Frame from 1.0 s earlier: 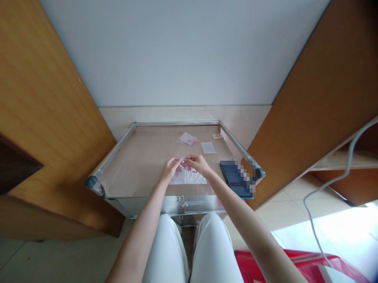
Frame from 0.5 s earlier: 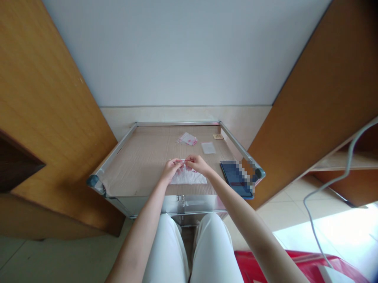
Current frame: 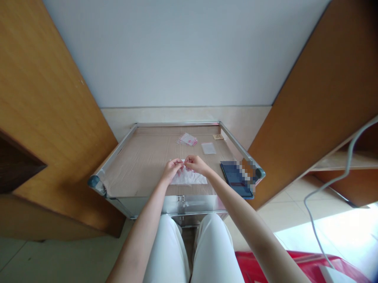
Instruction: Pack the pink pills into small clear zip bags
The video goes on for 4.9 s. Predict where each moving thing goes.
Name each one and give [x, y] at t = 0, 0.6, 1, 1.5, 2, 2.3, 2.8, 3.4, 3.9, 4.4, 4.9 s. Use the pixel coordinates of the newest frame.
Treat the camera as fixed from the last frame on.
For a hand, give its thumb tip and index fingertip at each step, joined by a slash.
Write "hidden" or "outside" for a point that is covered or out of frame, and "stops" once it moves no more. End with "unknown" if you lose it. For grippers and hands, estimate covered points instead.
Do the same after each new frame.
small clear zip bag: [184, 171] [185, 172] [186, 173] [186, 172] [186, 172] [186, 172] [186, 170] [185, 167] [184, 166] [184, 159] [186, 156]
left hand: [183, 163]/[183, 165] [184, 164]/[183, 166] [184, 164]/[183, 166] [183, 164]/[182, 165] [183, 164]/[182, 165] [184, 164]/[183, 165] [182, 163]/[182, 164] [180, 161]/[180, 163] [178, 160]/[178, 161] [176, 157]/[177, 157] [184, 163]/[181, 153]
right hand: [186, 164]/[186, 166] [186, 165]/[186, 167] [188, 164]/[188, 167] [191, 163]/[191, 166] [191, 161]/[190, 165] [188, 163]/[188, 166] [190, 161]/[190, 163] [191, 158]/[191, 160] [190, 157]/[190, 159] [190, 163]/[191, 165] [191, 160]/[192, 162]

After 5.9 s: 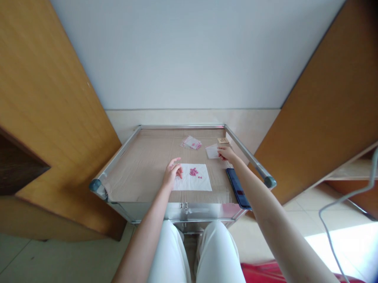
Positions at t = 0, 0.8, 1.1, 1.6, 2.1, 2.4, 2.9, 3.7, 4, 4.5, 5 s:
small clear zip bag: hidden hidden hidden [191, 141] [191, 141] [191, 140] [191, 140] [191, 139] [192, 135] [189, 145] [181, 163]
left hand: [180, 164]/[181, 159] [181, 165]/[181, 160] [181, 165]/[182, 164] [182, 165]/[184, 166] [183, 167]/[185, 166] [183, 166]/[185, 167] [183, 166]/[185, 167] [183, 166]/[185, 166] [183, 166]/[185, 166] [179, 158]/[179, 155] [178, 159]/[180, 160]
right hand: [218, 152]/[216, 149] [223, 151]/[225, 150] [208, 147]/[209, 145] [194, 143]/[197, 141] [195, 143]/[198, 140] [196, 143]/[197, 142] [199, 143]/[198, 142] [198, 140]/[197, 141] [199, 139]/[198, 139] [196, 150]/[195, 151] [191, 162]/[191, 161]

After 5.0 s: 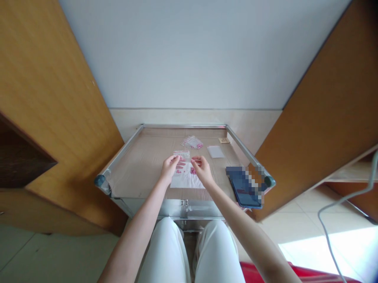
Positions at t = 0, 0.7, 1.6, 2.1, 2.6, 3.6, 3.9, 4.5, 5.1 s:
small clear zip bag: [182, 161] [186, 172] [185, 172] [185, 172] [185, 171] [186, 169] [187, 168] [190, 169] [192, 169]
left hand: [180, 157]/[182, 158] [186, 167]/[185, 170] [192, 180]/[190, 161] [192, 178]/[189, 163] [192, 177]/[189, 162] [190, 178]/[188, 165] stops
right hand: [192, 161]/[192, 160] [190, 168]/[191, 165] [189, 171]/[186, 172] [187, 172]/[182, 169] [186, 171]/[182, 167] [202, 159]/[193, 161] [200, 161]/[191, 163] stops

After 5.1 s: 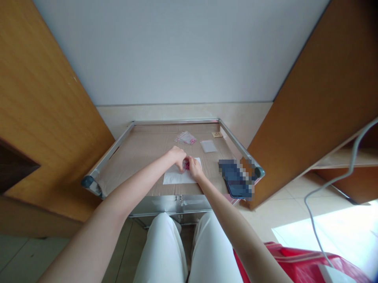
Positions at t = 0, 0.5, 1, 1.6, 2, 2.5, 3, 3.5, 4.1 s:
left hand: [183, 173]/[181, 161] [184, 173]/[183, 162] [184, 172]/[183, 162] [180, 168]/[183, 162] [174, 169]/[181, 163] [176, 169]/[180, 161] stops
right hand: [190, 156]/[182, 160] [191, 156]/[183, 161] [191, 156]/[182, 160] [191, 156]/[182, 159] [191, 156]/[183, 159] [189, 158]/[184, 159] [186, 163]/[187, 161] [185, 161]/[182, 162] [187, 160]/[183, 158]

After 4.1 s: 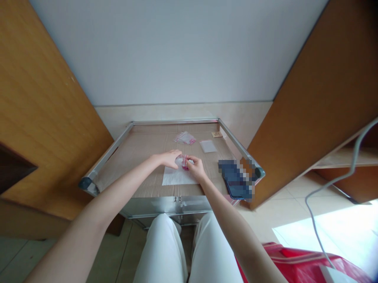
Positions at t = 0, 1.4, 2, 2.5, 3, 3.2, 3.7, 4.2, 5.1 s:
small clear zip bag: [180, 161] [182, 163] [179, 158] [180, 154] [181, 158] [178, 157] [174, 154] [178, 160] [179, 177]
left hand: [176, 168]/[182, 159] [179, 172]/[181, 163] [180, 166]/[183, 154] [185, 160]/[178, 149] [177, 161]/[178, 161] [175, 159]/[175, 159] [171, 157]/[170, 156] [176, 162]/[176, 162] [178, 166]/[177, 167]
right hand: [186, 161]/[183, 159] [189, 161]/[183, 158] [190, 160]/[184, 158] [187, 155]/[186, 156] [186, 152]/[187, 154] [184, 154]/[186, 155] [181, 164]/[184, 165] [183, 155]/[183, 156] [179, 166]/[180, 168]

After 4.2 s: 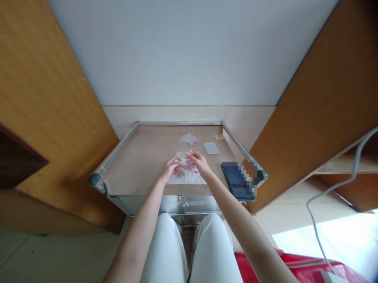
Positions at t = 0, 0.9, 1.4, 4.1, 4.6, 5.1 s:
small clear zip bag: [184, 160] [184, 177] [185, 176] [210, 145] [211, 148] [208, 148]
left hand: [182, 162]/[181, 162] [183, 166]/[182, 167] [183, 164]/[183, 167] [175, 158]/[175, 161] stops
right hand: [189, 155]/[188, 156] [184, 166]/[185, 168] [187, 165]/[188, 167] [216, 140]/[216, 140] [211, 143]/[216, 144] [211, 153]/[212, 151]

